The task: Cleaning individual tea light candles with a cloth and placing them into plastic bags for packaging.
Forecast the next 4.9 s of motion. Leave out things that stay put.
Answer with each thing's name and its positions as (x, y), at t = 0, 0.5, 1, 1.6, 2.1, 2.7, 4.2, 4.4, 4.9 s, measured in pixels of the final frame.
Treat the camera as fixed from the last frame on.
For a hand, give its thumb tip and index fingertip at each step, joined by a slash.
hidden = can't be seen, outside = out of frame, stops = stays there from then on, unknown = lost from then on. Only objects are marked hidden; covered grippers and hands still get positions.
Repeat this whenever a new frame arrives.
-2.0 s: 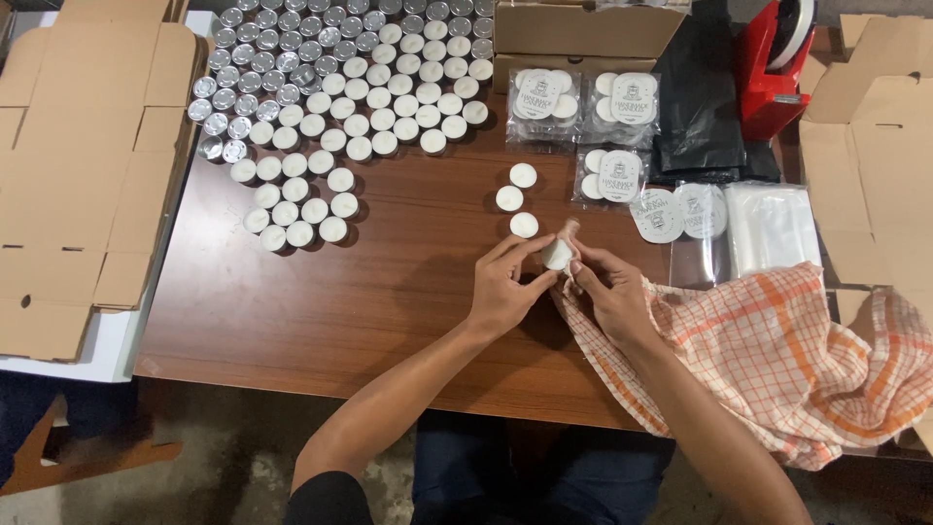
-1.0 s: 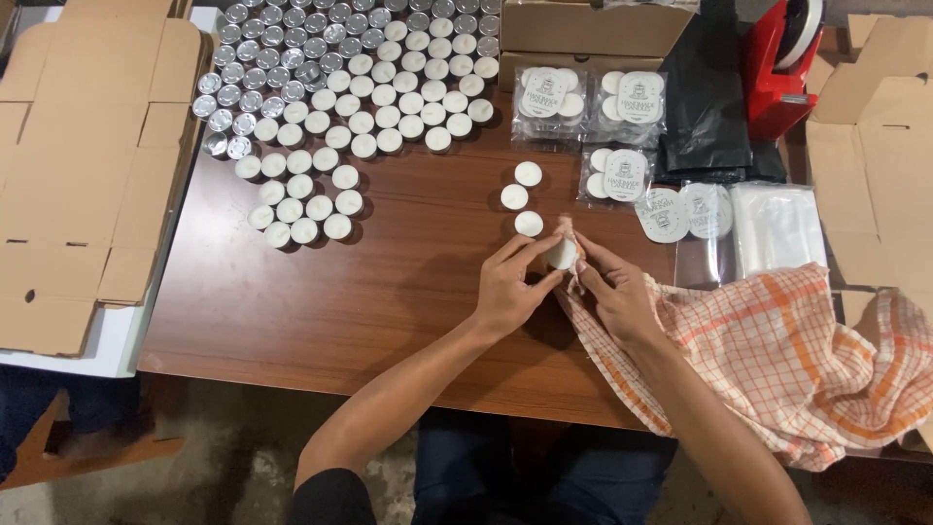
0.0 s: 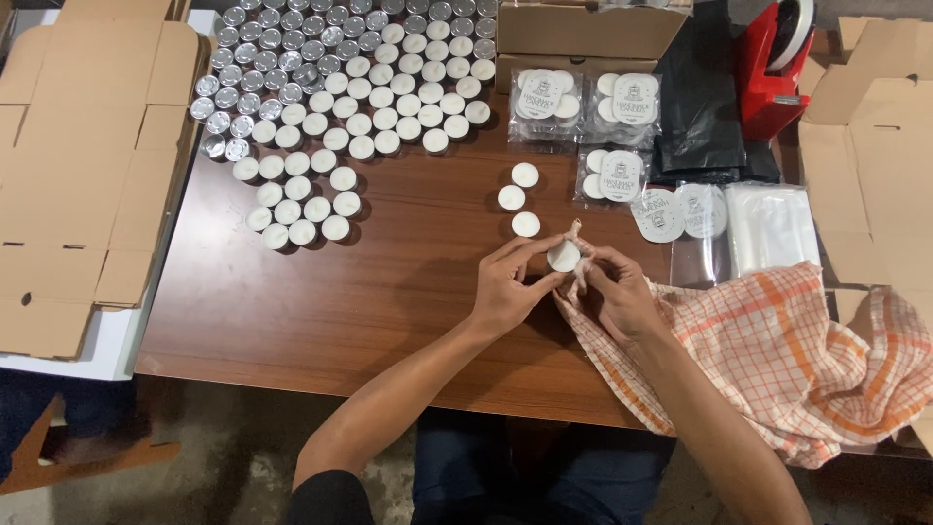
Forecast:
orange and white checked cloth: (758, 365) (763, 371) (765, 373) (770, 379) (849, 410) outside outside outside outside
white tea light candle: (564, 257) (570, 262) (566, 261) (560, 254) (532, 219) (493, 199) stops
left hand: (562, 270)/(560, 238) (570, 279)/(562, 244) (570, 274)/(562, 242) (559, 267)/(555, 236) (544, 236)/(528, 206) (495, 218)/(482, 184) (532, 266)/(549, 251) stops
right hand: (584, 265)/(581, 254) (590, 267)/(578, 245) (578, 270)/(571, 236) (572, 272)/(575, 244) (597, 246)/(597, 234) (610, 247)/(605, 237) outside (885, 271)/(920, 249) (695, 297)/(705, 269)

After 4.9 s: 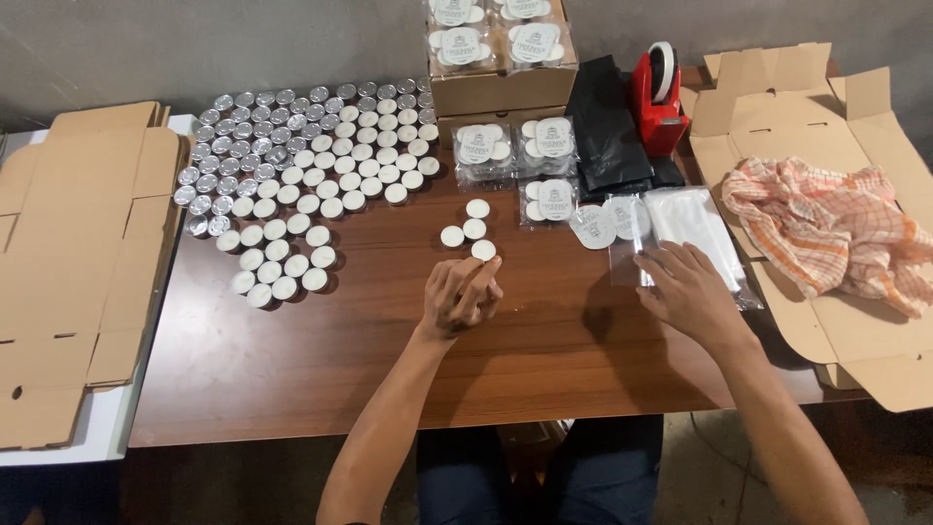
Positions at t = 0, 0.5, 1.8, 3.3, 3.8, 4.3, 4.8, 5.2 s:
white tea light candle: (483, 251) (483, 251) (483, 251) (483, 251) (503, 243) (533, 239) (522, 255) (505, 252)
clear plastic bag: (633, 251) (654, 262) (504, 256) (465, 235) (474, 244) (486, 251) (498, 260) (505, 267)
left hand: (486, 278)/(500, 260) (493, 282)/(500, 266) (482, 248)/(487, 238) (453, 241)/(456, 236) (463, 243)/(465, 241) (475, 252)/(479, 243) (480, 255)/(489, 247) (497, 269)/(499, 257)
right hand: (636, 291)/(639, 265) (705, 257)/(704, 256) (535, 233)/(543, 233) (529, 239)/(530, 227) (501, 264)/(516, 238) (531, 258)/(539, 229) (524, 271)/(523, 239) (511, 272)/(512, 246)

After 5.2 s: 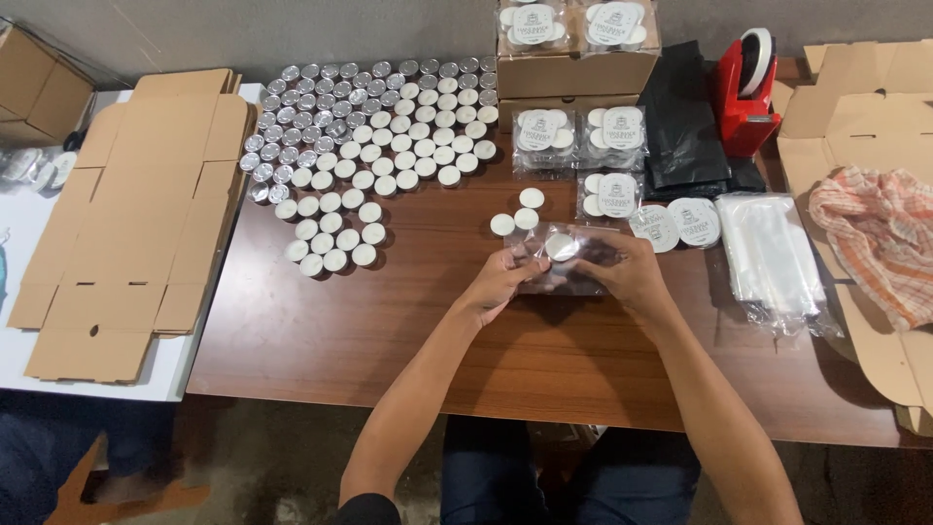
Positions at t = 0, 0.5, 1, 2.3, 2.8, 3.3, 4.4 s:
white tea light candle: (561, 245) (545, 241) (550, 237) (477, 207) (469, 203) (500, 217) (536, 240)
white tea light candle: (526, 219) (526, 219) (526, 219) (526, 219) (527, 219) (609, 210) (553, 262)
clear plastic bag: (558, 261) (555, 262) (560, 258) (513, 213) (505, 211) (534, 234) (563, 258)
left hand: (548, 262)/(552, 249) (549, 265)/(552, 253) (541, 249)/(545, 235) (487, 217)/(486, 210) (471, 208)/(472, 205) (501, 226)/(505, 220) (534, 247)/(541, 238)
right hand: (565, 267)/(569, 240) (581, 267)/(565, 249) (590, 261)/(571, 246) (613, 229)/(601, 221) (526, 239)/(546, 221) (598, 230)/(614, 201) (595, 263)/(574, 254)

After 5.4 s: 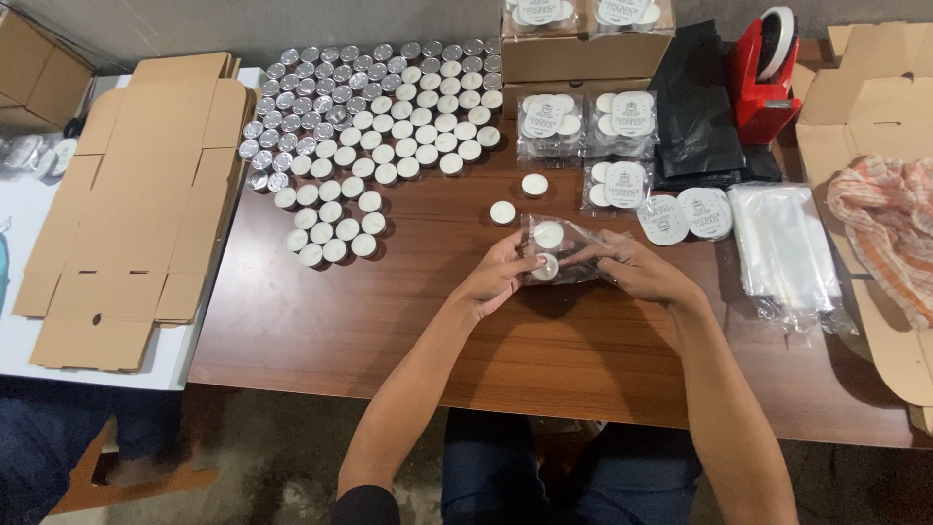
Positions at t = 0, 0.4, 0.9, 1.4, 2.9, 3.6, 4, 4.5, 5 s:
white tea light candle: (548, 233) (494, 205) (474, 201) (494, 206) (530, 232) (513, 221) (524, 229) (511, 222) (456, 199)
white tea light candle: (544, 267) (510, 233) (492, 226) (505, 230) (537, 261) (526, 247) (531, 257) (523, 248) (475, 220)
white tea light candle: (534, 184) (534, 184) (534, 184) (603, 170) (558, 226) (542, 222) (554, 234) (550, 236) (495, 200)
clear plastic bag: (566, 252) (531, 211) (512, 201) (534, 205) (560, 239) (552, 214) (554, 231) (549, 217) (490, 183)
left hand: (549, 261)/(552, 228) (503, 221)/(502, 200) (475, 203)/(481, 190) (495, 203)/(502, 193) (535, 246)/(538, 232) (522, 231)/(520, 220) (531, 239)/(529, 229) (519, 227)/(520, 216) (463, 200)/(464, 189)
right hand: (599, 261)/(559, 255) (645, 210)/(625, 203) (541, 210)/(555, 187) (589, 186)/(612, 161) (575, 230)/(576, 220) (621, 213)/(589, 194) (569, 248)/(556, 216) (648, 199)/(586, 198) (516, 240)/(524, 209)

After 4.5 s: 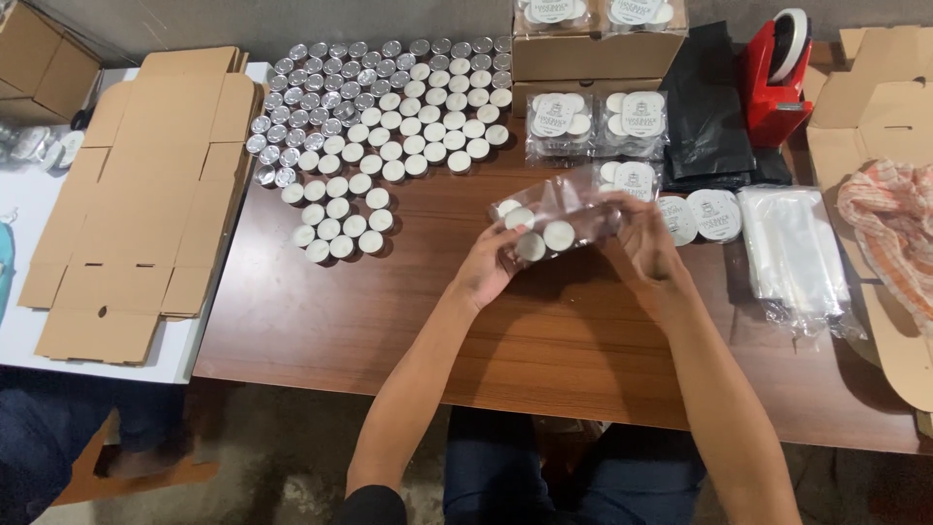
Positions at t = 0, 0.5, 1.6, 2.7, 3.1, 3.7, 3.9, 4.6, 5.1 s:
white tea light candle: (507, 210) (507, 210) (574, 217) (533, 202) (550, 227) (559, 227) (558, 224) (555, 227) (550, 227)
white tea light candle: (519, 220) (464, 197) (522, 222) (508, 219) (544, 248) (560, 252) (558, 249) (553, 251) (550, 252)
white tea light candle: (531, 246) (483, 217) (527, 251) (526, 242) (571, 245) (587, 249) (586, 249) stops
white tea light candle: (558, 235) (503, 198) (557, 245) (550, 225) (578, 226) (588, 225) (588, 223) (587, 227) (580, 226)
clear plastic bag: (557, 216) (498, 180) (553, 230) (543, 207) (560, 219) (567, 214) (569, 214) (569, 219) (564, 220)
left hand: (527, 225)/(528, 214) (471, 198)/(472, 186) (530, 233)/(531, 218) (524, 227)/(519, 204) (534, 229)/(533, 213) (541, 222)/(553, 210) (543, 222)/(551, 206) stops
right hand: (658, 199)/(595, 198) (523, 239)/(532, 207) (577, 237)/(572, 196) (618, 206)/(600, 166) (581, 209)/(581, 198) (597, 218)/(598, 201) (601, 219)/(601, 203) (611, 213)/(602, 203) (673, 235)/(708, 217)

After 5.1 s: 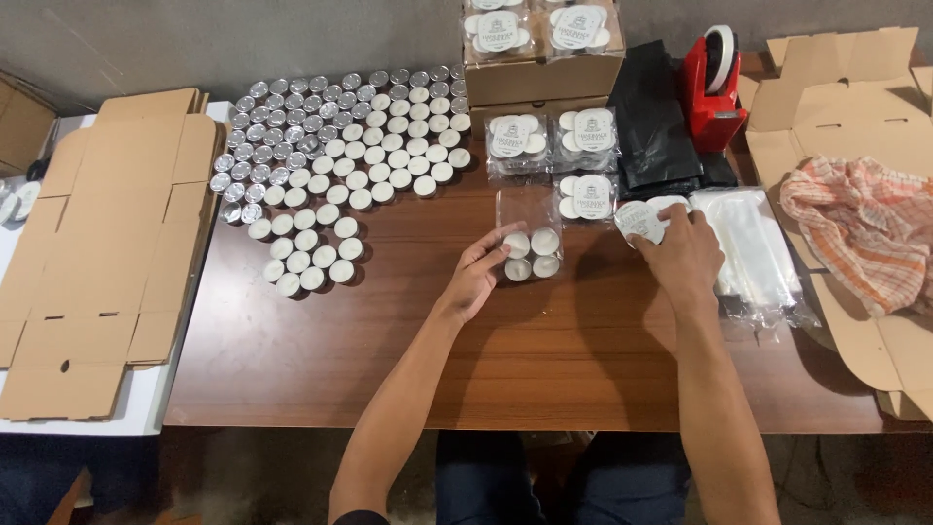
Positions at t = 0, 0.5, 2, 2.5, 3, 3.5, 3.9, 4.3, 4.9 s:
white printed label card: (668, 214) (676, 210) (537, 245) (539, 248) (539, 258) (534, 262) (535, 262) (536, 258) (541, 256)
right hand: (633, 242)/(664, 223) (693, 217)/(703, 215) (542, 224)/(538, 220) (542, 222)/(537, 222) (542, 230)/(540, 237) (539, 225)/(554, 249) (593, 191)/(581, 178) (556, 235)/(551, 227) (561, 233)/(561, 226)

